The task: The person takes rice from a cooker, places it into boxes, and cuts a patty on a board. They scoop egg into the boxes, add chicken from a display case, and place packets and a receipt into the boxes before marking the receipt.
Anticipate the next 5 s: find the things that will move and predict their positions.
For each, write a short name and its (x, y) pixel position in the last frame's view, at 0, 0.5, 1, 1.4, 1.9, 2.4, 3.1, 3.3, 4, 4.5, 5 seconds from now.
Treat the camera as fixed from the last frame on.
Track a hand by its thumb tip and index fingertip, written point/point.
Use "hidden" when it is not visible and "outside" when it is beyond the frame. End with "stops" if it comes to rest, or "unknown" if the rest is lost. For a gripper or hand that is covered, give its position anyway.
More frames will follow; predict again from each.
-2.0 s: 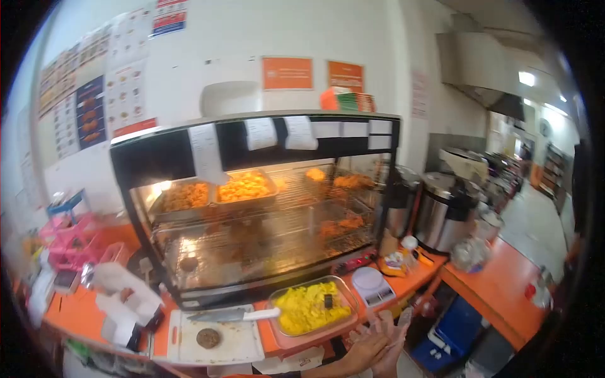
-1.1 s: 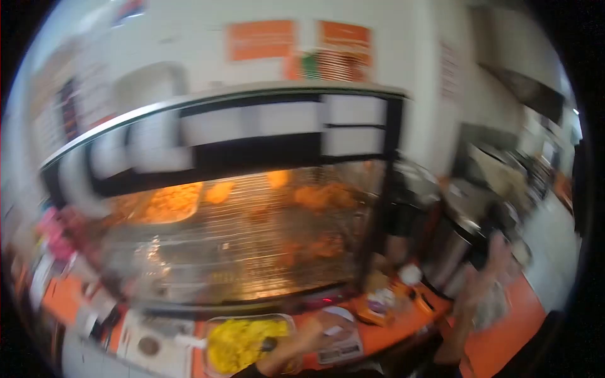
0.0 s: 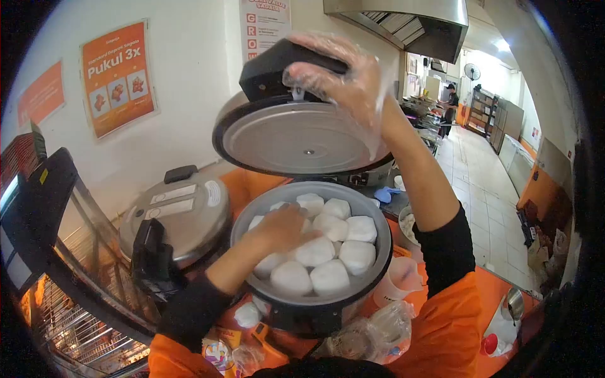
steel rice cooker lid with black handle: (302, 132) (307, 124) (315, 127) (316, 129) (323, 147) (304, 169) (304, 169) (304, 169) hidden hidden hidden
white wrapped rice ball: (330, 227) (331, 229) (320, 237) (317, 247) (251, 248) (224, 216) (246, 229) (247, 285) hidden hidden hidden
white wrapped rice ball: (314, 250) (314, 250) (306, 251) (301, 253) (205, 261) (169, 249) (186, 255) (202, 303) hidden hidden hidden
left hand: (320, 235)/(309, 213) (339, 228)/(323, 212) (321, 242)/(319, 223) (310, 261)/(320, 236) (227, 241)/(256, 190) (142, 239)/(219, 186) (126, 275)/(207, 202) (165, 317)/(226, 256) unknown
right hand: (293, 82)/(298, 40) (292, 56)/(294, 32) (317, 57)/(309, 35) (304, 71)/(301, 36) (300, 129)/(299, 69) (318, 229)/(330, 192) (309, 263)/(297, 225) (347, 349)/(331, 309) unknown

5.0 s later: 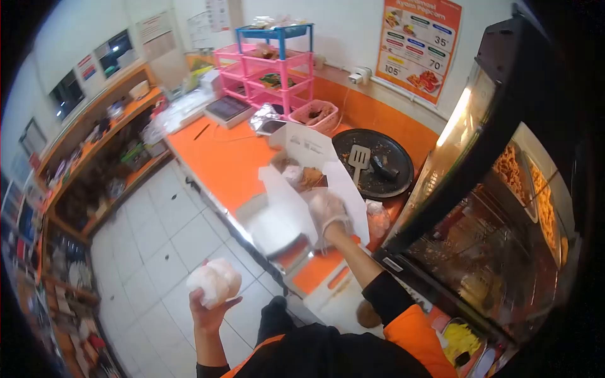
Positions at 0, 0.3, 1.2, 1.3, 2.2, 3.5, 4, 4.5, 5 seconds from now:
white wrapped rice ball: (224, 277) (250, 209) (248, 197) stops
white wrapped rice ball: (206, 286) (238, 210) (220, 190) (219, 192) (225, 191) hidden hidden hidden hidden
white wrapped rice ball: (320, 203) (319, 205) hidden hidden (300, 192) hidden hidden hidden hidden
takeaway box with fried chicken and rice: (302, 170) (302, 170) (247, 157) (240, 157) (233, 153) stops
orange and blue katsu box, white inside: (336, 217) (336, 217) (336, 217) (336, 217) (303, 183) hidden hidden hidden hidden
left hand: (198, 290)/(209, 263) (239, 213)/(252, 196) (219, 189)/(219, 182) (220, 190)/(217, 182) (226, 190)/(230, 181) (287, 328)/(291, 326) (286, 348)/(287, 345) outside (389, 364)/(392, 358)
right hand: (314, 213)/(313, 196) (323, 217)/(324, 202) (267, 143)/(268, 140) (260, 141)/(264, 139) (307, 222)/(313, 217) (303, 324)/(303, 319) outside (372, 372)/(376, 371) (358, 361)/(357, 358)

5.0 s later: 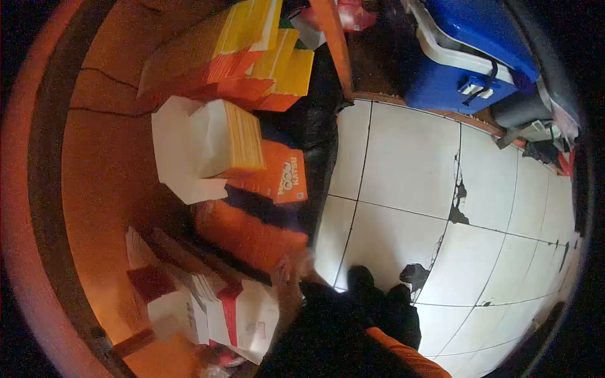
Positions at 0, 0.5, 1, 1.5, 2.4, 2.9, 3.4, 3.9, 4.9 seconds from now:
orange and blue katsu box, white inside: hidden (283, 247) (341, 280) hidden hidden hidden hidden outside outside
stack of orange and blue katsu boxes: (251, 234) (274, 239) (334, 268) hidden hidden hidden hidden hidden hidden
left hand: (296, 271)/(286, 261) (319, 239)/(317, 238) (320, 269)/(319, 264) outside unknown
right hand: (332, 277)/(330, 275) (371, 303)/(368, 301) (382, 305)/(377, 301) unknown

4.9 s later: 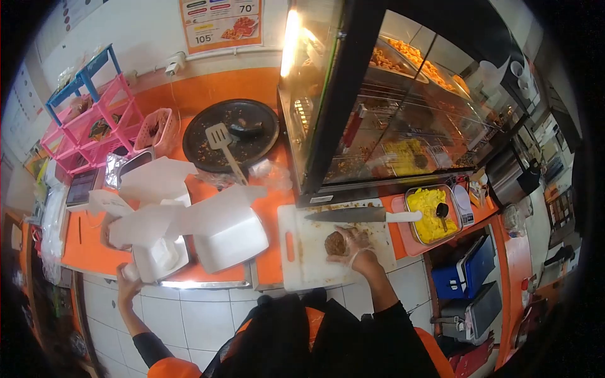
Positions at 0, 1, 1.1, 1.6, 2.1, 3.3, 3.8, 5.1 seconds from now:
white wrapped rice ball: (130, 272) (226, 240) (227, 245) stops
white-handled knife: (364, 215) (349, 245) (348, 245) (345, 257) (353, 246) (341, 255) (340, 222) (345, 215)
left hand: (141, 277)/(128, 266) (249, 235)/(228, 227) (286, 223)/(278, 215) (345, 216)/(340, 213) (346, 209)/(342, 206) (333, 219)/(327, 219) (298, 226)/(298, 226) (150, 226)/(144, 216)
right hand: (333, 259)/(340, 227) (380, 266)/(387, 256) (379, 267)/(386, 256) (369, 276)/(378, 266) (379, 266)/(384, 251) (368, 273)/(370, 263) (379, 236)/(380, 223) (325, 229)/(326, 226)

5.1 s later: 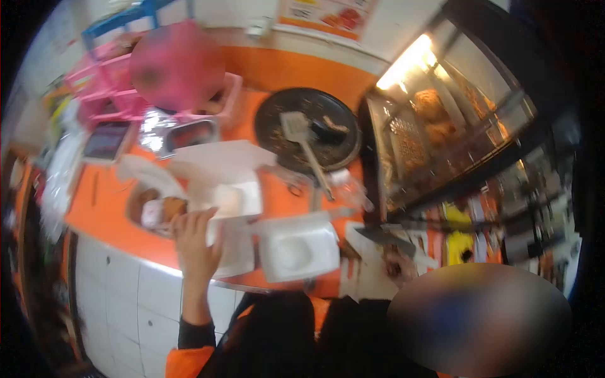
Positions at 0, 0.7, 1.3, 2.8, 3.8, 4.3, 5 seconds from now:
orange and blue katsu box, white inside: (227, 248) (212, 251) (219, 250) hidden (224, 250) stops
round brown patty: (395, 267) (321, 230) (249, 189) stops
left hand: (220, 227)/(214, 214) (221, 263)/(219, 251) (213, 246)/(214, 235) (314, 235)/(306, 220) unknown
right hand: (393, 258)/(391, 254) (241, 186)/(245, 180) (359, 250)/(361, 238) (474, 267)/(466, 249) unknown

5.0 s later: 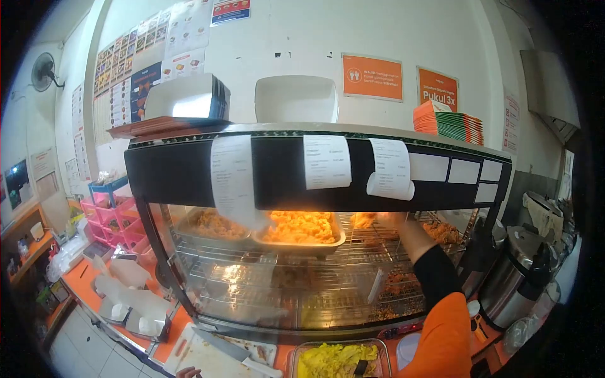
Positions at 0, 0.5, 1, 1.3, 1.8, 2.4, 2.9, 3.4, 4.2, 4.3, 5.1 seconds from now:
white-handled knife: (236, 352) (236, 352) (236, 352) (236, 352) (236, 352) (226, 351) (218, 373) (216, 370) (217, 360) (218, 361) (226, 358)
breaded chicken cutlet: (380, 220) (454, 277) (216, 375) (206, 369) (223, 373) stops
breaded chicken cutlet: (363, 221) (431, 293) (208, 357) (197, 358) stops
left hand: (197, 375)/(195, 369) (155, 353)/(155, 349) (154, 355)/(154, 349) (150, 363)/(150, 358) (178, 372)/(172, 361) (175, 358)/(169, 346) (189, 343)/(191, 337) (185, 336)/(187, 331) (190, 332)/(192, 327) stops
right hand: (375, 199)/(375, 198) (457, 287)/(460, 276) (214, 365)/(214, 358) (197, 368)/(203, 361) outside/(229, 377) (242, 369)/(253, 357) outside outside/(252, 377) (233, 368)/(247, 365) (235, 369)/(247, 366) (242, 365)/(255, 357)

